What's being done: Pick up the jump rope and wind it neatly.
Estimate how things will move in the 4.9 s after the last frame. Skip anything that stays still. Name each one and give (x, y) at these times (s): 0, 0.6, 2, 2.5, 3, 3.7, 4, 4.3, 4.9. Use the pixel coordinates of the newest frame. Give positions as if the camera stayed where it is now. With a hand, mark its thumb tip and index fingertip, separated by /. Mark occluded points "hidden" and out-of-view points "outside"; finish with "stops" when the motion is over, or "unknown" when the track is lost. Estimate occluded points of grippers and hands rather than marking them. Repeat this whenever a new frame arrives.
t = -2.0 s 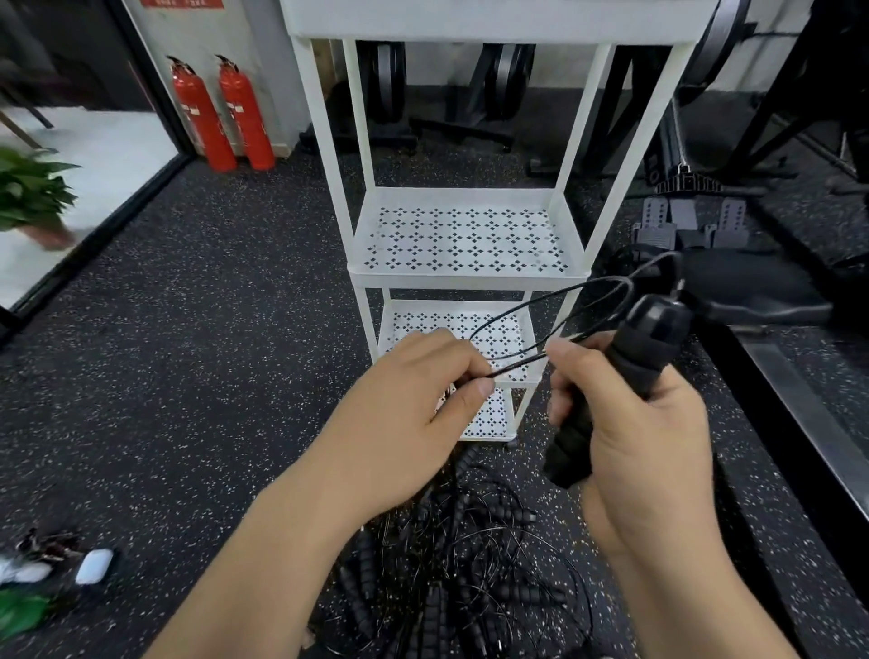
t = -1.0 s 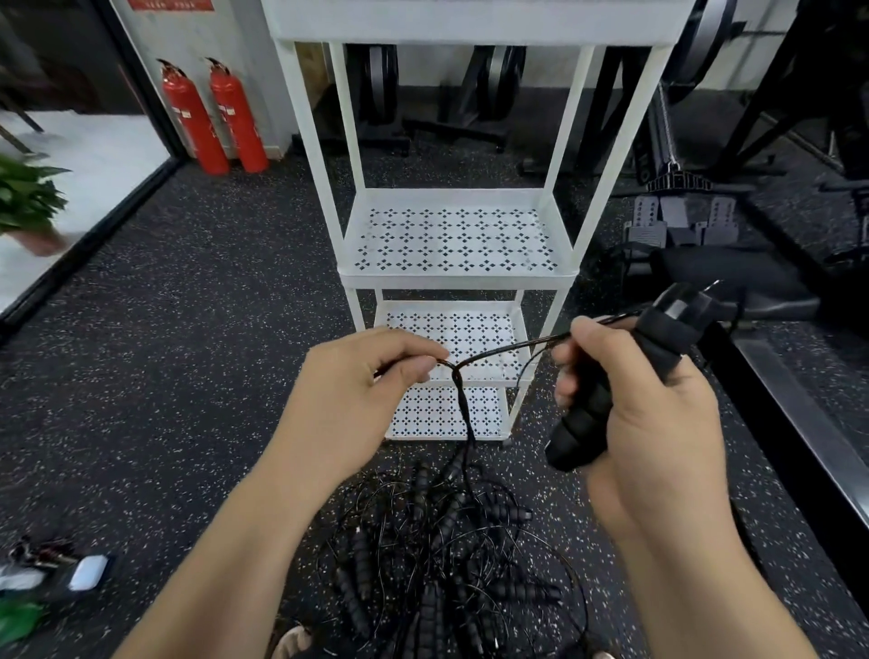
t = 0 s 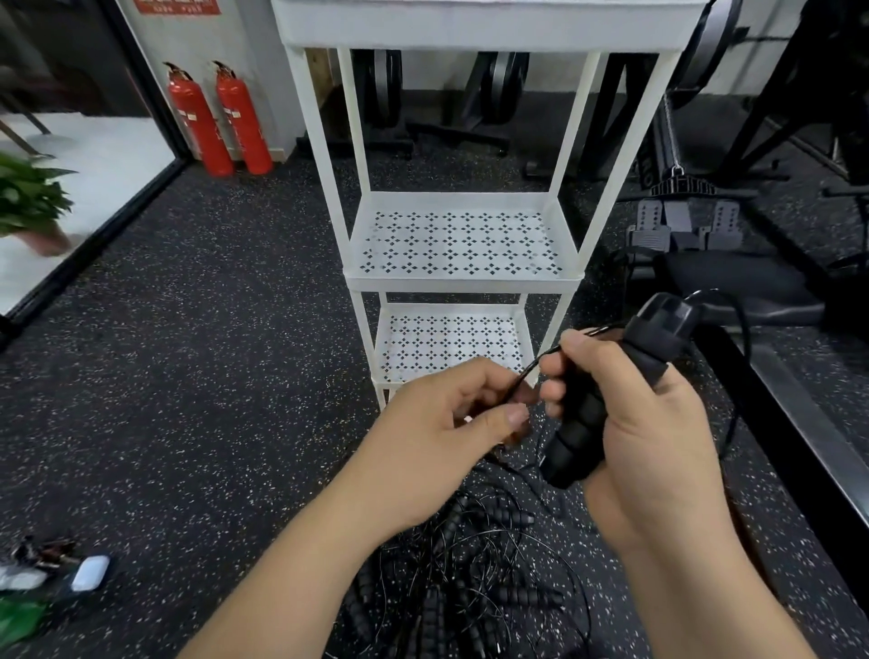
black jump rope with foam handles: (618, 385) (557, 407) (653, 368) (656, 369) (623, 372) (685, 372) (610, 391) (622, 388) (689, 381)
left hand: (517, 416)/(530, 404) (475, 383)/(500, 392) (428, 401)/(468, 407) (427, 419)/(447, 386) (528, 393)/(532, 413) (479, 371)/(492, 394) (479, 358)/(495, 391) (527, 414)/(532, 400) (480, 367)/(501, 382)
right hand: (565, 341)/(571, 350) (501, 370)/(506, 375) (590, 324)/(595, 346) (591, 321)/(595, 349) (557, 334)/(562, 362) (644, 313)/(648, 321) (575, 326)/(549, 343) (573, 332)/(587, 345) (662, 306)/(673, 317)

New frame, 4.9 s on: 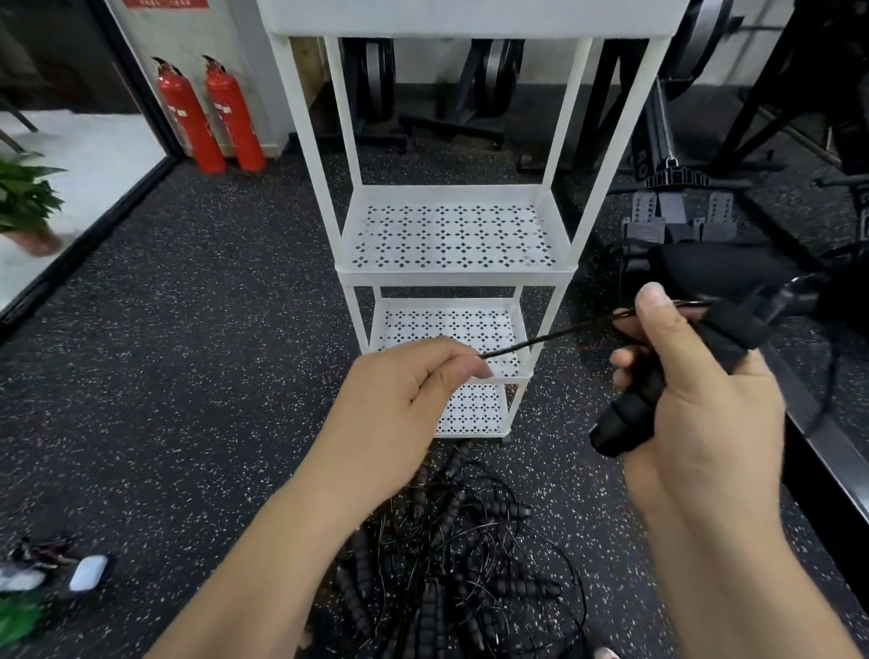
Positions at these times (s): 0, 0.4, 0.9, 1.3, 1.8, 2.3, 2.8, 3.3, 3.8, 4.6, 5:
black jump rope with foam handles: (679, 370) (576, 386) (597, 385) (597, 396) (577, 394) (572, 399) (621, 375) (545, 402) (648, 375) (545, 414) (553, 414)
left hand: (470, 360)/(492, 374) (488, 362)/(508, 404) (503, 387)/(510, 411) (467, 348)/(489, 370) (498, 387)/(503, 410) (483, 362)/(499, 381) (493, 386)/(500, 397) (483, 377)/(490, 402) (479, 376)/(496, 392) (486, 379)/(490, 410) (504, 392)/(514, 403)
right hand: (651, 295)/(663, 306) (516, 343)/(523, 358) (546, 336)/(561, 349) (567, 334)/(559, 335) (532, 344)/(551, 358) (531, 341)/(526, 345) (579, 321)/(599, 331) (491, 361)/(497, 374) (632, 295)/(625, 312) (494, 361)/(502, 383) (508, 356)/(528, 374)

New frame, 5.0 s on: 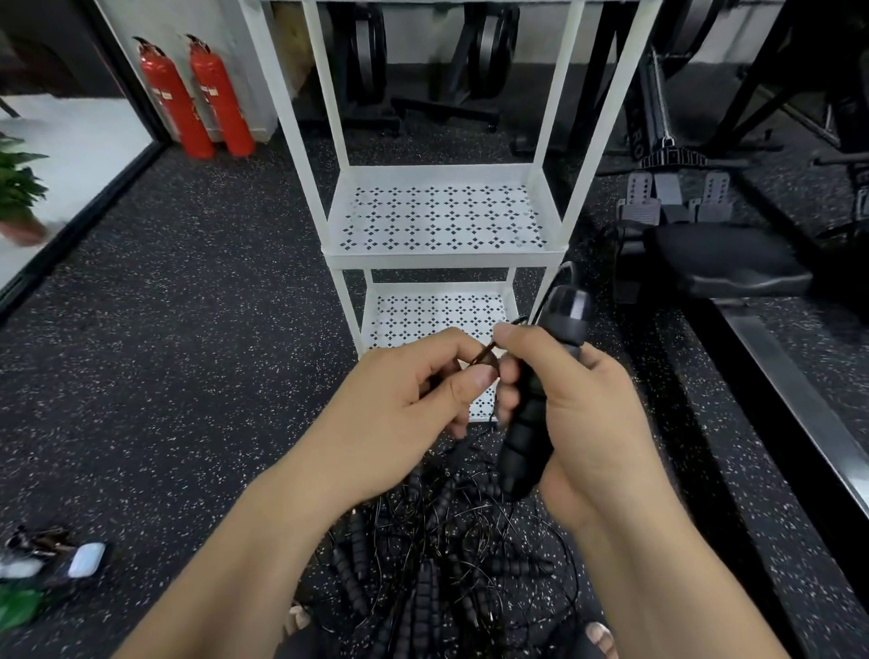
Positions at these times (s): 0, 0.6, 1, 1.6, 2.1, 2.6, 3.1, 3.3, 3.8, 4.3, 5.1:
black jump rope with foam handles: (538, 391) (551, 392) (542, 395) (547, 392) (610, 364) (602, 358) (546, 381) (595, 354) (548, 382) (626, 349) (598, 349)
left hand: (488, 371)/(499, 382) (494, 352)/(507, 375) (499, 360)/(500, 393) (505, 356)/(505, 389) (492, 355)/(504, 374) (500, 370)/(499, 395) (485, 361)/(485, 389) (499, 375)/(497, 397) (481, 351)/(486, 383) (493, 393)/(495, 416) (491, 397)/(491, 421)
right hand: (493, 334)/(513, 351) (507, 330)/(509, 335) (491, 340)/(510, 359) (497, 328)/(513, 351) (588, 281)/(570, 293) (565, 291)/(578, 303) (488, 338)/(498, 355) (549, 299)/(568, 313) (505, 325)/(510, 335) (588, 282)/(609, 296) (557, 291)/(583, 312)

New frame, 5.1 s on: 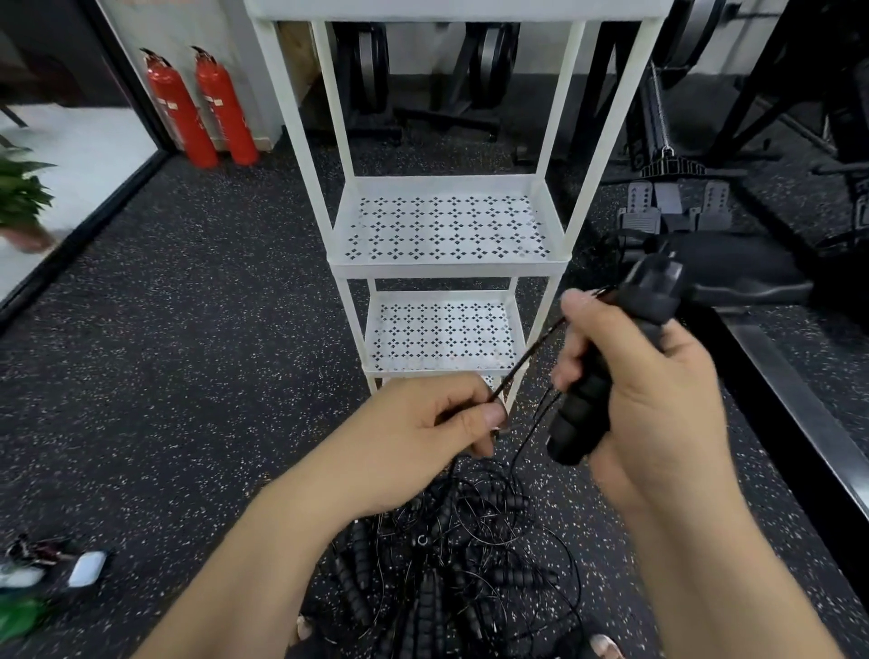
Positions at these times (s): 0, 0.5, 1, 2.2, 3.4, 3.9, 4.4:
black jump rope with foam handles: (604, 360) (556, 386) (550, 393) (593, 373) (484, 426) (474, 403) (468, 396)
left hand: (497, 407)/(497, 432) (499, 386)/(498, 414) (494, 379)/(498, 413) (489, 382)/(497, 408) (480, 376)/(459, 345) (454, 353)/(437, 321) (385, 276)/(420, 325)
right hand: (563, 303)/(589, 324) (501, 349)/(522, 366) (491, 358)/(506, 369) (546, 323)/(558, 329) (499, 370)/(477, 391) (423, 439)/(439, 357) (438, 529)/(425, 419)

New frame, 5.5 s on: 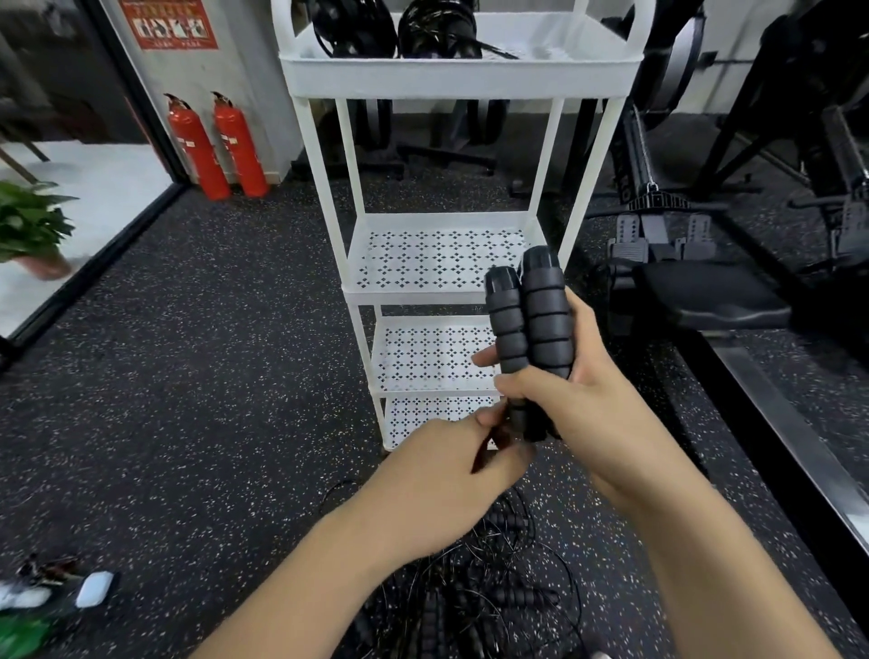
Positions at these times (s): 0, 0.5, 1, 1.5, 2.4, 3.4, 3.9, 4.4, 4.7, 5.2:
black jump rope with foam handles: (530, 340) (560, 345) (530, 350) (459, 410) (484, 350) (432, 491) (467, 358) (498, 369) (438, 482) (455, 403)
left hand: (536, 450)/(525, 453) (545, 432)/(524, 451) (505, 450)/(494, 475) (427, 398)/(403, 399) (468, 375)/(474, 406) (438, 433)/(411, 423) (449, 393)/(458, 422) (484, 433)/(474, 461) (456, 429)/(430, 435) (409, 434)/(418, 454)
right hand: (502, 378)/(530, 290) (518, 352)/(515, 333) (495, 386)/(504, 357) (430, 488)/(423, 422) (491, 430)/(501, 377) (491, 548)/(490, 512) (470, 441)/(500, 384) (504, 415)/(530, 378) (472, 528)/(464, 479) (479, 459)/(494, 410)

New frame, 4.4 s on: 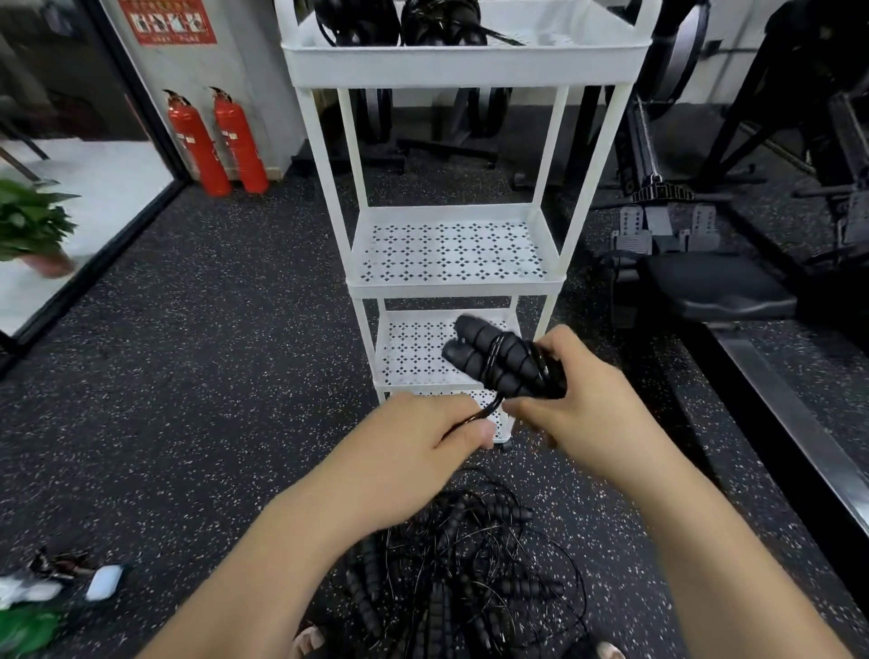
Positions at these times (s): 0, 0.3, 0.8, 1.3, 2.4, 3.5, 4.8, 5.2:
black jump rope with foam handles: (505, 360) (447, 473) (463, 394) (506, 353) (472, 365) (447, 474) (442, 442) (483, 349)
left hand: (492, 424)/(482, 452) (464, 419)/(438, 426) (416, 426)/(426, 445) (496, 426)/(464, 457) (437, 401)/(423, 433) (441, 420)/(425, 411) (411, 379)/(405, 386) (437, 378)/(434, 416)
right hand: (511, 406)/(537, 369) (481, 518)/(472, 470) (489, 448)/(503, 399) (512, 391)/(535, 349) (503, 405)/(502, 362) (496, 491)/(475, 440) (489, 463)/(467, 410) (514, 390)/(510, 340)

